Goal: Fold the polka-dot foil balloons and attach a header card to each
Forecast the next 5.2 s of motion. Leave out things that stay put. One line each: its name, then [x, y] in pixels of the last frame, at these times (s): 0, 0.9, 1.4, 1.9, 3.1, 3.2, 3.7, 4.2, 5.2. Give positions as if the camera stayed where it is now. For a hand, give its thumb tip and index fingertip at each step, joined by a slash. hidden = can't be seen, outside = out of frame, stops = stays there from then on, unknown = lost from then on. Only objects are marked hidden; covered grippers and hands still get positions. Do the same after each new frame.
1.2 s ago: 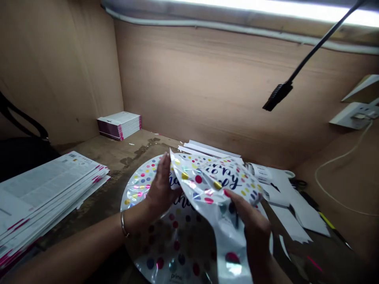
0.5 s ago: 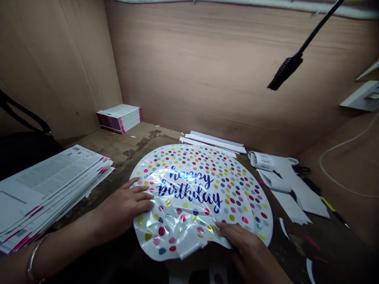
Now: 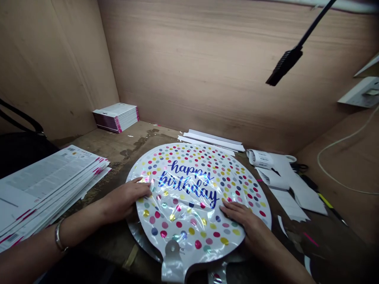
polka-dot happy birthday foil balloon: [189, 204] [188, 178] [190, 180] [191, 180] [187, 179] [188, 179] [194, 180] [189, 211] [184, 189]
left hand: [142, 201]/[153, 198] [149, 168]/[143, 172] [148, 168]/[143, 173] [152, 169]/[151, 163] [140, 189]/[133, 173] [145, 187]/[142, 170] [183, 197]/[185, 188] [172, 206]/[179, 201] [156, 183]/[157, 187]
right hand: [236, 230]/[221, 208] [231, 186]/[231, 195] [233, 187]/[234, 197] [233, 188]/[235, 197] [215, 211]/[208, 197] [214, 211]/[207, 197] [238, 215]/[227, 207] [224, 262]/[206, 217] [215, 189]/[213, 195]

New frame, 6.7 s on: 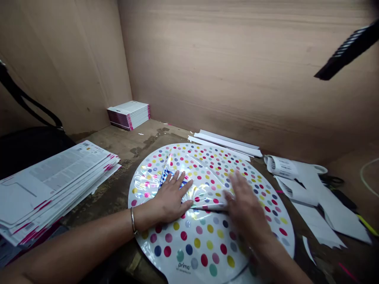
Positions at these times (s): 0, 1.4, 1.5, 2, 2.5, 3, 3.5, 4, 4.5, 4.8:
polka-dot happy birthday foil balloon: [195, 188] [185, 183] [187, 185] [213, 163] [199, 217] [199, 196] [200, 204] [200, 203] [196, 197] [193, 197]
left hand: [192, 202]/[192, 181] [176, 169]/[168, 165] [178, 167]/[171, 168] [194, 150]/[194, 148] [168, 208]/[177, 209] [168, 194]/[165, 200] [166, 199]/[164, 204] [166, 199]/[165, 205] [167, 192]/[164, 195] [166, 190]/[171, 187]

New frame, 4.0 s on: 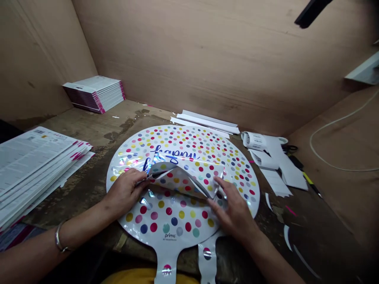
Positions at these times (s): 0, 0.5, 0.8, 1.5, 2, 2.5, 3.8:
polka-dot happy birthday foil balloon: [184, 180] [180, 174] [177, 175] [188, 177] [188, 176] [187, 183] [172, 177]
left hand: [149, 181]/[149, 186] [150, 174]/[147, 177] [149, 172]/[155, 169] [177, 178]/[178, 162] [176, 178]/[177, 161] [175, 188]/[179, 167] [158, 179]/[157, 179]
right hand: [213, 198]/[214, 180] [199, 180]/[198, 187] [196, 175]/[198, 181] [201, 172]/[198, 168] [200, 168]/[201, 159] [184, 166]/[185, 171] [188, 180]/[191, 182]

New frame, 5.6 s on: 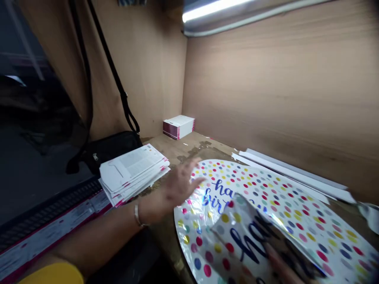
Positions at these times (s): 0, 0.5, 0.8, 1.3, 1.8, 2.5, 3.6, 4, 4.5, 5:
polka-dot happy birthday foil balloon: hidden [270, 237] [334, 271] outside outside [269, 272] outside hidden hidden hidden
white printed header card sleeve: [131, 164] [134, 161] [211, 217] [235, 257] [228, 254] [220, 237] [227, 248] [236, 256] [250, 251] [250, 249]
left hand: [201, 176]/[199, 162] [136, 175]/[139, 172] [222, 256]/[223, 253] [233, 241]/[259, 228] outside/[251, 244] outside/[247, 227] outside/[253, 232] outside/[265, 269] [237, 273]/[245, 255] [232, 265]/[240, 248]

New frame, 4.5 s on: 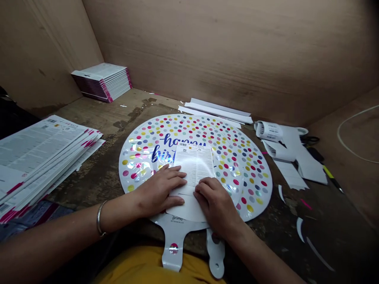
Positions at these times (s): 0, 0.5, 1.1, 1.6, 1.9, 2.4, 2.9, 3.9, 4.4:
white printed header card sleeve: [192, 181] [192, 180] [192, 181] [192, 182] [192, 182] [191, 183] [190, 181] [191, 170] [194, 171]
left hand: [183, 201]/[189, 186] [179, 198]/[185, 183] [178, 200]/[186, 184] [178, 200]/[185, 184] [178, 200]/[186, 184] [177, 200]/[185, 184] [175, 197]/[183, 182] [180, 192]/[178, 185] [181, 189]/[176, 156]
right hand: [200, 191]/[197, 194] [187, 196]/[181, 197] [192, 197]/[185, 196] [191, 196]/[187, 198] [188, 196]/[186, 200] [210, 188]/[207, 188] [265, 228]/[267, 230] [203, 193]/[208, 196] [208, 183]/[214, 177]

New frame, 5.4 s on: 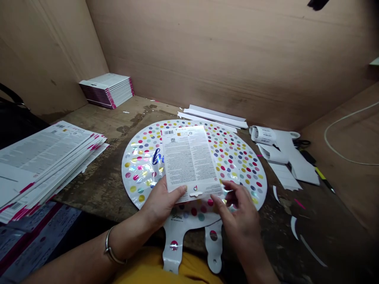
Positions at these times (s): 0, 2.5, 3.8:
polka-dot happy birthday foil balloon: [181, 167] [181, 169] [189, 161]
left hand: [189, 185]/[187, 172] [163, 218]/[179, 197] [179, 199]/[183, 203]
right hand: [213, 195]/[215, 184] [202, 178]/[194, 175] [221, 203]/[217, 193]

